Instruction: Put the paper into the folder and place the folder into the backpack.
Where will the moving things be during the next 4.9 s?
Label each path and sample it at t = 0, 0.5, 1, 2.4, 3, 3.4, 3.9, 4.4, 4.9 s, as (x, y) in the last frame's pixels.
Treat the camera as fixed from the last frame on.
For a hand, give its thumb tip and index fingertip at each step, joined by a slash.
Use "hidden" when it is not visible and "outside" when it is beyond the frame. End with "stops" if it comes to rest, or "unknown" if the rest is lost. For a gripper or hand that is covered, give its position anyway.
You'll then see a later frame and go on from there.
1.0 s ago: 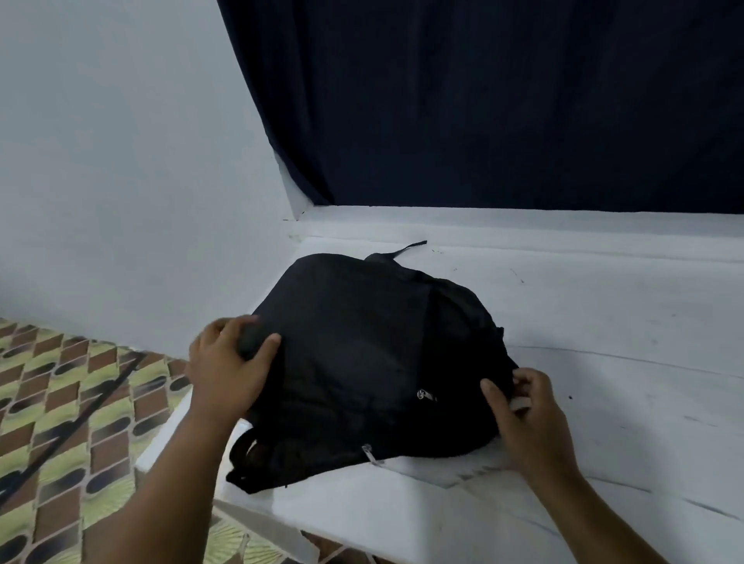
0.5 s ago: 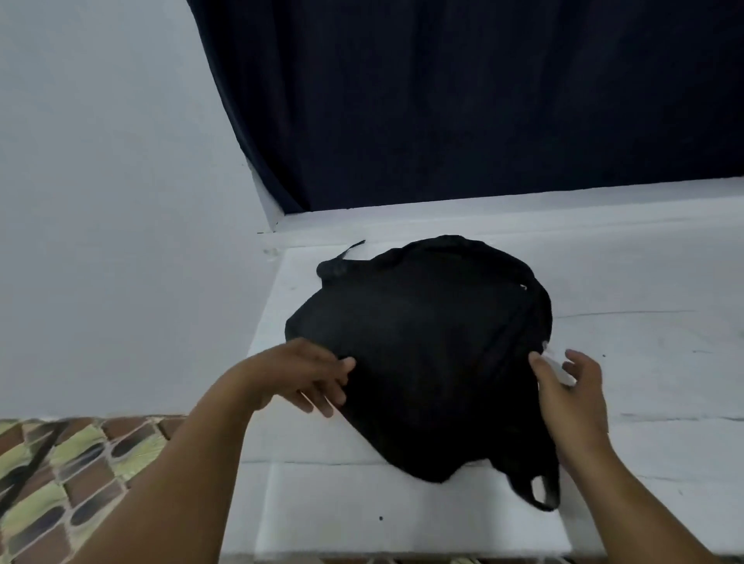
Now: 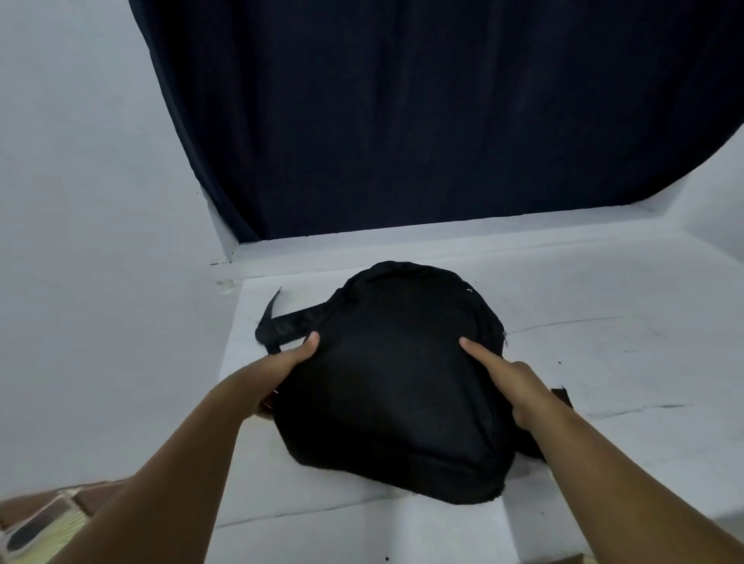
black backpack: (393, 378) (404, 275) (428, 265) (615, 159) (562, 191) (555, 189) (532, 182) (540, 176) (544, 178)
left hand: (323, 334)/(313, 372) (341, 312)/(334, 292) (381, 284)/(346, 243) (562, 171)/(557, 170) (522, 200)/(507, 199) (516, 221)/(504, 225) (512, 214)/(483, 220) (537, 230)/(491, 220) (532, 223)/(481, 219)
right hand: (456, 340)/(468, 365) (474, 282)/(472, 271) (509, 298)/(499, 271) (656, 189)/(658, 163) (611, 209)/(601, 194) (610, 213)/(597, 205) (569, 224)/(570, 207) (584, 232)/(574, 215) (595, 224)/(586, 209)

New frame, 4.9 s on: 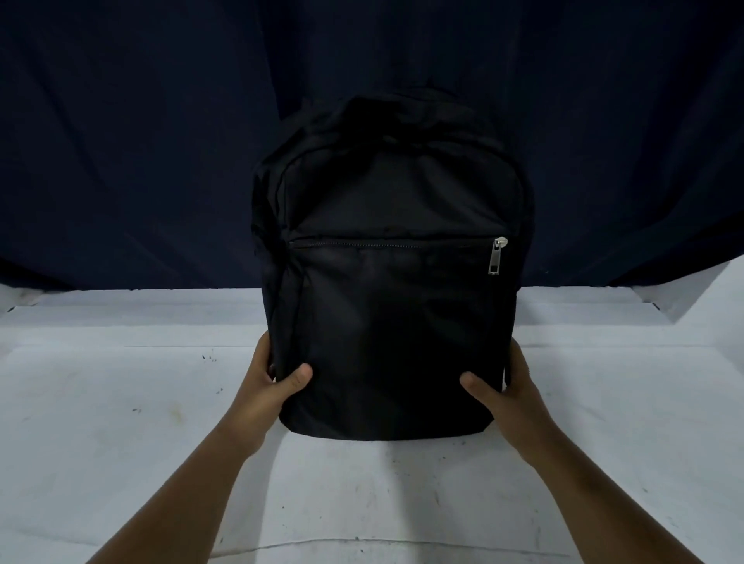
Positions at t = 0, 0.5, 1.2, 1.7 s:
black backpack: (393, 267) (375, 254) (373, 271) (369, 276)
left hand: (315, 367)/(294, 321) (309, 354)/(304, 330) (311, 388)/(304, 354) (311, 382)/(302, 350)
right hand: (458, 374)/(486, 321) (448, 357)/(444, 338) (441, 359)/(440, 350) (440, 361)/(445, 351)

